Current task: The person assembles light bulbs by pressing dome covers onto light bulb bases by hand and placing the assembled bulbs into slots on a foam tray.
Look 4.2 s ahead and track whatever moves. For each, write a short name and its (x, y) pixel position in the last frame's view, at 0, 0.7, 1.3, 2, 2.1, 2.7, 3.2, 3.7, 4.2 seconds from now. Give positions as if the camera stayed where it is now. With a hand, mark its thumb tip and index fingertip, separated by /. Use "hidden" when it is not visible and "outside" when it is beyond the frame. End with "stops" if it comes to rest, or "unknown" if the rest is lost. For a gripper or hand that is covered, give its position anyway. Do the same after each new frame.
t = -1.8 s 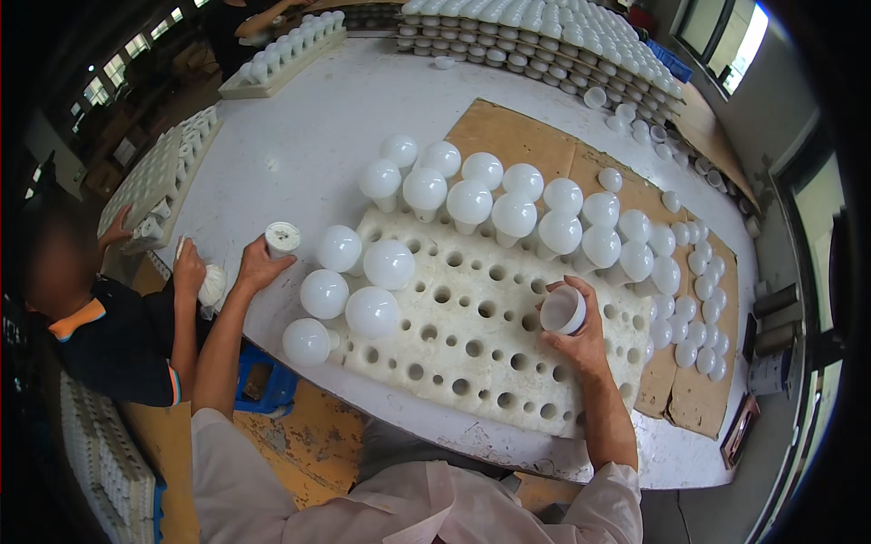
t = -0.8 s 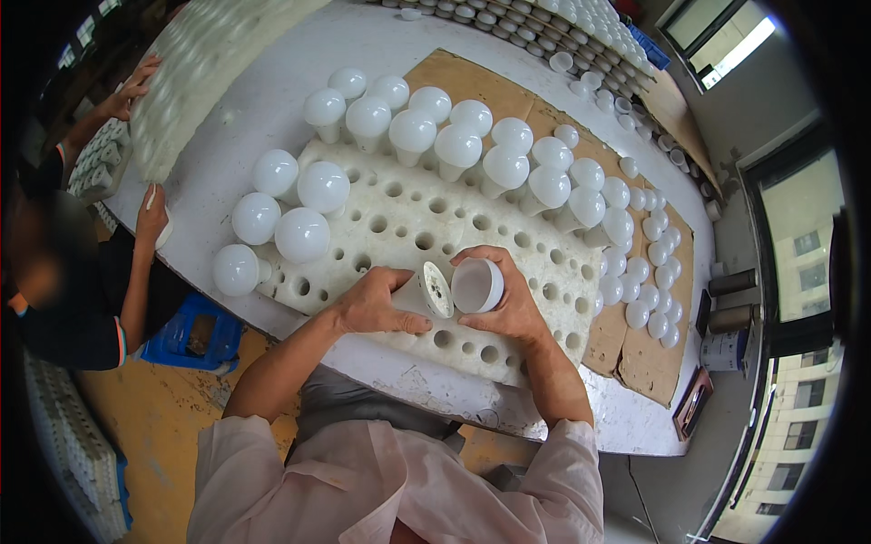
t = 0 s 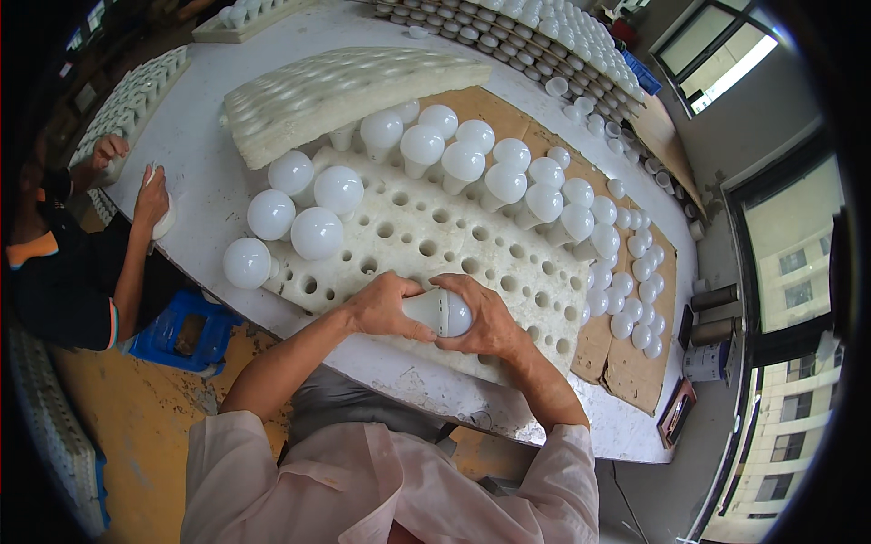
white dome cover: (456, 314) (446, 333) (412, 205) (387, 208) stops
white light bulb base: (425, 311) (420, 323) (393, 218) hidden hidden hidden hidden hidden hidden
empty white foam tray: (340, 92) (340, 92) (340, 92) (341, 83) (341, 67) (732, 166) hidden hidden hidden
left hand: (430, 341)/(422, 315) (426, 353)/(422, 318) (394, 327)/(399, 301) (383, 334)/(388, 319) (373, 335)/(379, 320) (422, 354)/(425, 337) (472, 369)/(477, 353) (481, 354)/(483, 340) (474, 349)/(477, 336)
right hand: (437, 341)/(438, 280) (424, 344)/(425, 311) (401, 233)/(404, 179) (376, 89)/(365, 68) (378, 72)/(375, 64) (725, 346)/(740, 321) (703, 392)/(722, 382) (655, 425)/(674, 417) (567, 397)/(583, 389)

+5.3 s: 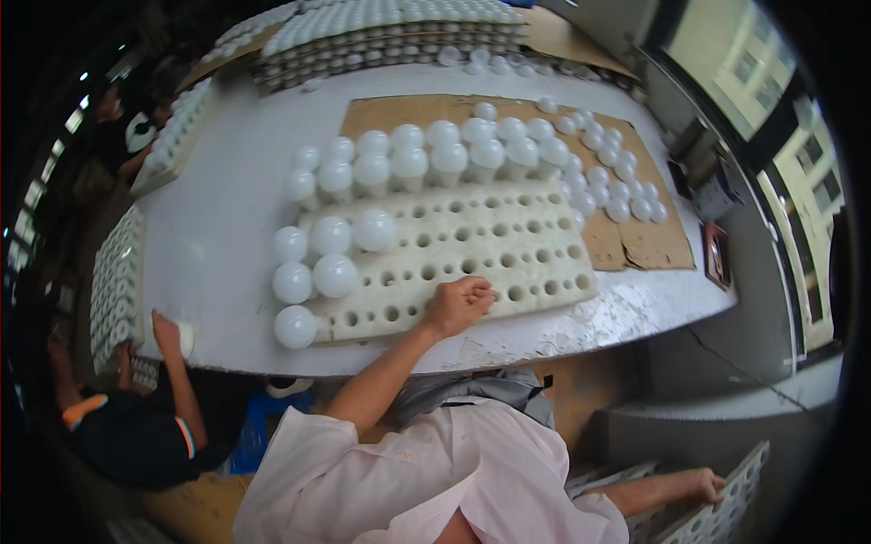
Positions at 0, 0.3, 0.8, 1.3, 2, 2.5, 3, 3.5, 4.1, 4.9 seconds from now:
left hand: (489, 298)/(489, 289) (503, 300)/(498, 291) (509, 300)/(505, 292) (502, 301)/(496, 295) stops
right hand: (727, 435)/(726, 448) (681, 253)/(692, 262) (660, 215)/(674, 213) (590, 182)/(598, 167) (536, 188)/(535, 177) (545, 179)/(542, 173) (542, 182)/(539, 178) stops

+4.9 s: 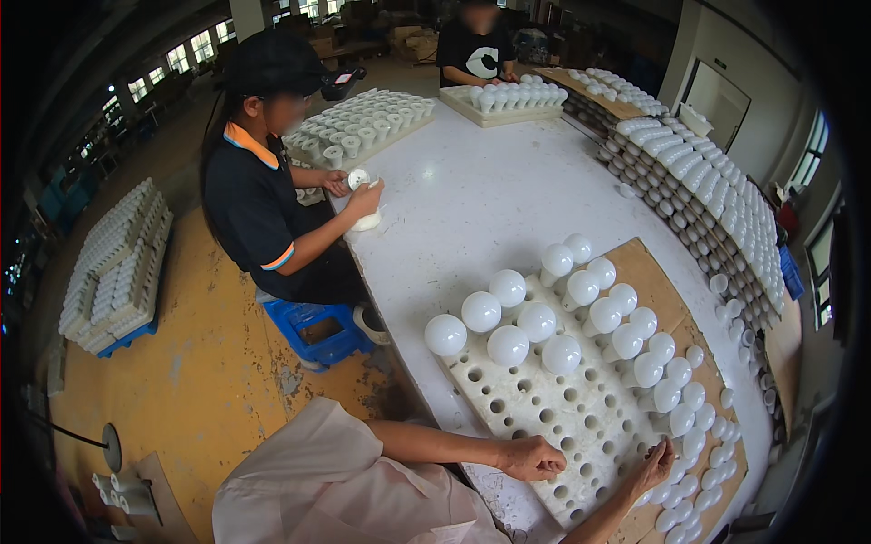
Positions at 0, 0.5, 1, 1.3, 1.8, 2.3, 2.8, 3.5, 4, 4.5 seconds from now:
white dome cover: hidden hidden hidden hidden hidden (657, 498) (649, 436) (622, 423) (620, 416) (618, 413)
left hand: (550, 477)/(556, 470) (549, 477)/(555, 471) (539, 473)/(552, 466) (535, 474)/(548, 468) (538, 471)/(549, 464) (541, 475)/(552, 468) (541, 474)/(553, 467) (547, 476)/(555, 469) (542, 481)/(548, 474) (457, 373)/(463, 362)
right hand: (665, 443)/(664, 438) (663, 445)/(662, 439) (656, 440)/(658, 437) (656, 443)/(657, 439) (655, 493)/(668, 482) (646, 502)/(666, 489) (628, 451)/(665, 420) (601, 425)/(633, 407) (594, 423)/(630, 400) (595, 422)/(634, 396)

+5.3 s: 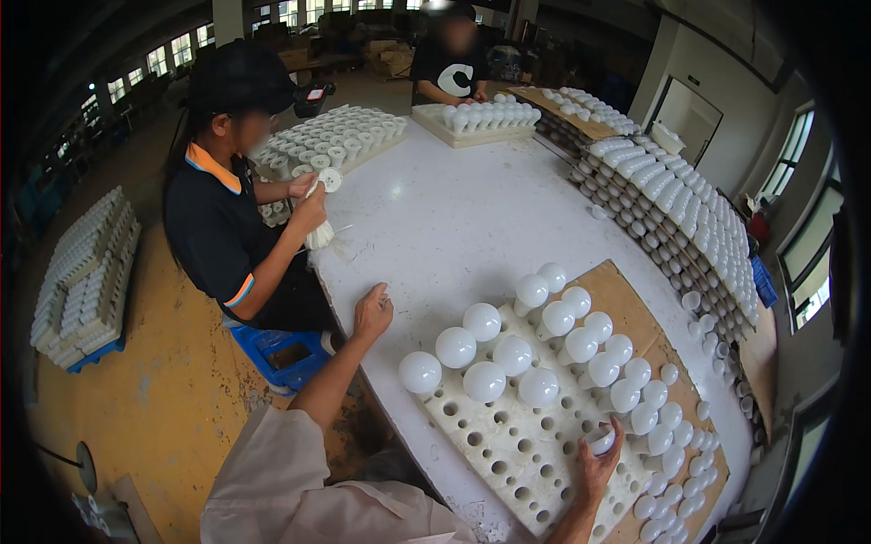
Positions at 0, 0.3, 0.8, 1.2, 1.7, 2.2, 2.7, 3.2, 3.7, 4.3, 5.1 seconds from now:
white dome cover: (600, 439) (600, 440) (601, 439) (601, 443) (599, 443) (569, 458) (553, 459) (550, 459) (532, 468) (521, 473) (522, 477)
white light bulb base: (328, 181) (328, 181) (328, 181) (419, 260) (413, 279) (556, 470) (544, 459) (544, 455) (541, 460) (537, 463) (531, 446)
left hand: (386, 302)/(384, 286) (383, 302)/(382, 287) (357, 286)/(357, 260) (396, 269)/(415, 251) (381, 287)/(380, 268) (507, 481)/(520, 458) (505, 477)/(515, 458) (505, 478)/(516, 456) (499, 481)/(506, 459) (490, 487)/(502, 463) (496, 490)/(493, 470)
right hand: (581, 443)/(614, 419) (581, 444)/(613, 419) (580, 444)/(616, 418) (582, 452)/(617, 425) (575, 456)/(609, 425) (550, 482)/(577, 427) (525, 483)/(555, 433) (522, 483)/(551, 434) (505, 487)/(532, 441) (502, 489)/(522, 445) (500, 483)/(512, 461)

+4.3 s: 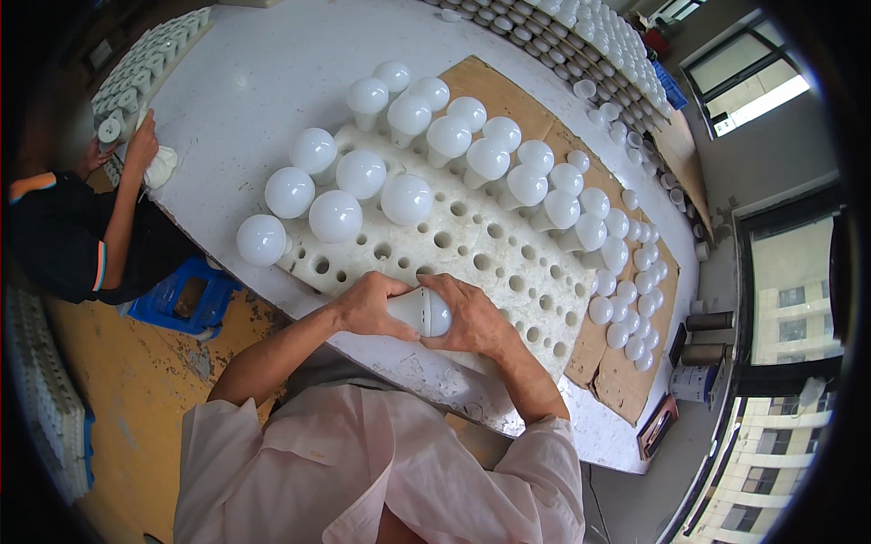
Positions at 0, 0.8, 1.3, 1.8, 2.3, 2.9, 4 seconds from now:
white dome cover: (435, 311) (436, 317) (423, 269) (428, 263) (432, 255) (309, 260) (309, 260)
white light bulb base: (407, 309) (407, 301) (385, 280) (398, 286) (401, 273) hidden hidden
left hand: (410, 339)/(414, 304) (416, 341)/(407, 317) (397, 256)/(410, 288) (394, 240)/(421, 274) (383, 321)/(389, 317) (347, 341)/(346, 327) (377, 330)/(395, 292)
right hand: (425, 336)/(424, 277) (418, 330)/(415, 302) (402, 309)/(423, 239) (407, 298)/(437, 230) (405, 283)/(437, 222) (415, 289)/(414, 251) (608, 306)/(624, 305)

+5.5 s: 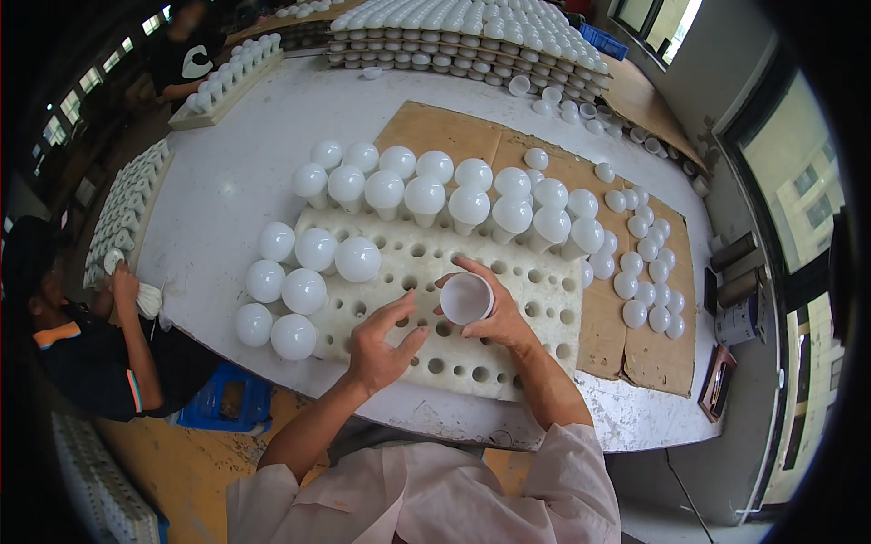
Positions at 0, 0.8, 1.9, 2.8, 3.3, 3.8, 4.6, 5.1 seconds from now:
white dome cover: (465, 298) (450, 314) (477, 293) (462, 300) (451, 319) (447, 325) (436, 342) (435, 348)
white light bulb base: (114, 262) (114, 262) (226, 199) (316, 369) (397, 339) (398, 342) (402, 348) (399, 350)
left hand: (427, 335)/(415, 310) (430, 312)/(425, 303) (236, 205)/(220, 207) (320, 396)/(322, 354) (416, 368)/(417, 329) (418, 371)/(414, 334) (420, 376)/(416, 340) (430, 364)/(419, 346)
right hand: (459, 338)/(457, 262) (440, 344)/(449, 286) (457, 321)/(484, 270) (454, 336)/(457, 275) (446, 357)/(434, 300) (442, 364)/(429, 305) (431, 372)/(416, 317) (433, 369)/(414, 321)

